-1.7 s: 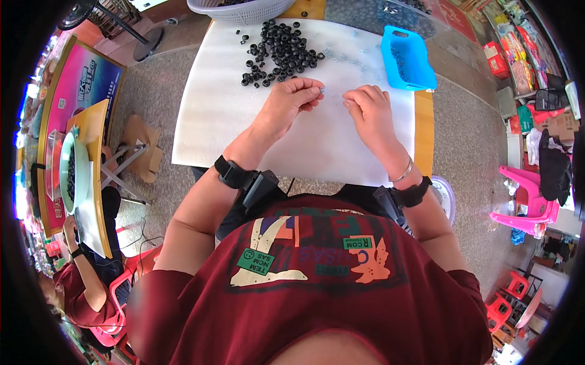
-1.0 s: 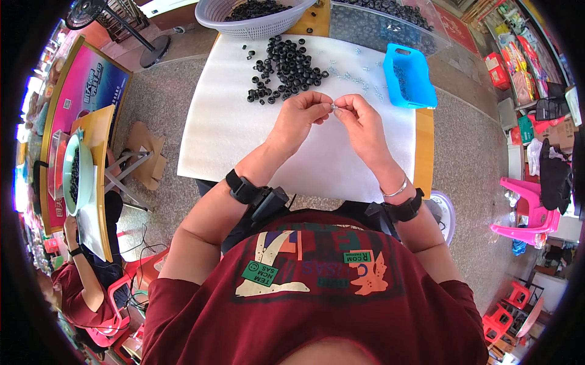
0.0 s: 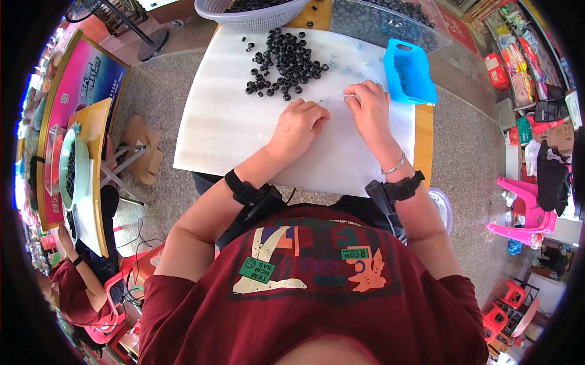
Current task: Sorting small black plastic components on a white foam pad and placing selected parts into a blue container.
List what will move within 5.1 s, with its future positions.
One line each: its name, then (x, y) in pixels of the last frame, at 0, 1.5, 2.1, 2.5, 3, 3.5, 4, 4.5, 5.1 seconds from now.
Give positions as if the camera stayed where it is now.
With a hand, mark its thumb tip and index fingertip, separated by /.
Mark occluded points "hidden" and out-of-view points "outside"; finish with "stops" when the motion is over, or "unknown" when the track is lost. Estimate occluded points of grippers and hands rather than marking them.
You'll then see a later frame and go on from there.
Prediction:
black plastic wheel: hidden hidden (276, 88) (266, 93) (278, 99) (284, 103) (284, 103) (285, 102) (288, 123)
left hand: (319, 122)/(324, 118) (272, 94)/(275, 89) (267, 88)/(278, 83) (257, 94)/(268, 88) (269, 100)/(281, 94) (278, 104)/(287, 98) (288, 108)/(296, 103) (277, 104)/(288, 98) (279, 121)/(292, 117)
right hand: (349, 99)/(348, 95) (345, 127)/(340, 124) (343, 122)/(340, 118) (352, 90)/(350, 86) (322, 105)/(321, 102) (289, 103)/(293, 103) (289, 107)/(297, 104) (297, 84)/(298, 91) (273, 94)/(270, 92)

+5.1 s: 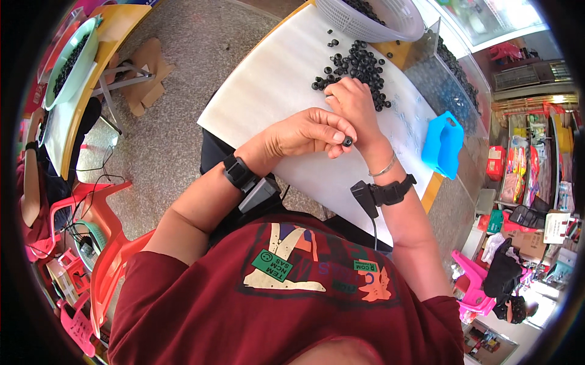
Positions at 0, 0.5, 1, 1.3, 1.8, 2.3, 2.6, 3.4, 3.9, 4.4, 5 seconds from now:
black plastic wheel: (347, 141) (346, 114) (348, 121) (349, 119) (347, 132) (347, 127) (346, 124) hidden hidden hidden hidden
black plastic wheel: hidden hidden hidden hidden hidden hidden hidden hidden (355, 114) (344, 113) (341, 110)
left hand: (341, 136)/(352, 138) (338, 112)/(347, 111) (341, 117)/(350, 115) (343, 118)/(351, 118) (343, 123)/(352, 130) (336, 117)/(343, 123) (341, 118)/(351, 114) (326, 97)/(336, 97) (336, 105)/(344, 103) stops
right hand: (332, 99)/(330, 96) (362, 119)/(361, 113) (358, 126)/(361, 118) (355, 126)/(359, 118) (345, 137)/(352, 128) (350, 128)/(353, 122) (347, 130)/(351, 121) (379, 116)/(380, 112) (355, 125)/(358, 119) (370, 126)/(374, 116) (381, 133)/(382, 130)

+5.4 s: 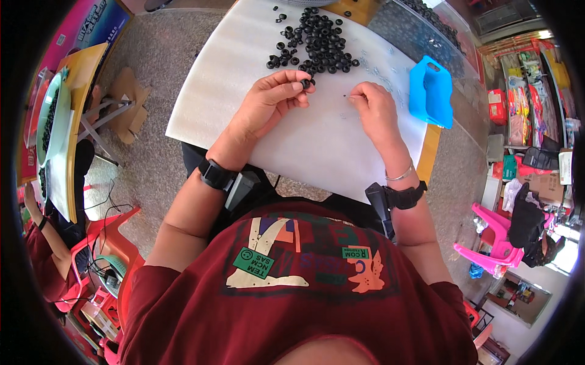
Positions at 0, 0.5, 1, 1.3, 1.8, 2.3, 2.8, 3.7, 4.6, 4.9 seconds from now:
black plastic wheel: (305, 84) (310, 84) (311, 85) (312, 87) (311, 87) (313, 93) (312, 91) (305, 79) (313, 93) (313, 99)
left hand: (298, 83)/(308, 77) (300, 85)/(310, 80) (305, 86)/(313, 80) (307, 90)/(315, 84) (304, 88)/(313, 83) (306, 94)/(316, 88) (305, 93)/(315, 87) (297, 81)/(305, 73) (309, 93)/(318, 89) (310, 96)/(319, 92)
right hand: (353, 98)/(357, 97) (334, 81)/(332, 68) (322, 85)/(317, 76) (318, 90)/(318, 83) (331, 70)/(328, 65) (325, 72)/(325, 64) (315, 55)/(311, 52) (316, 82)/(311, 75) (321, 96)/(317, 88) (320, 101)/(317, 94)

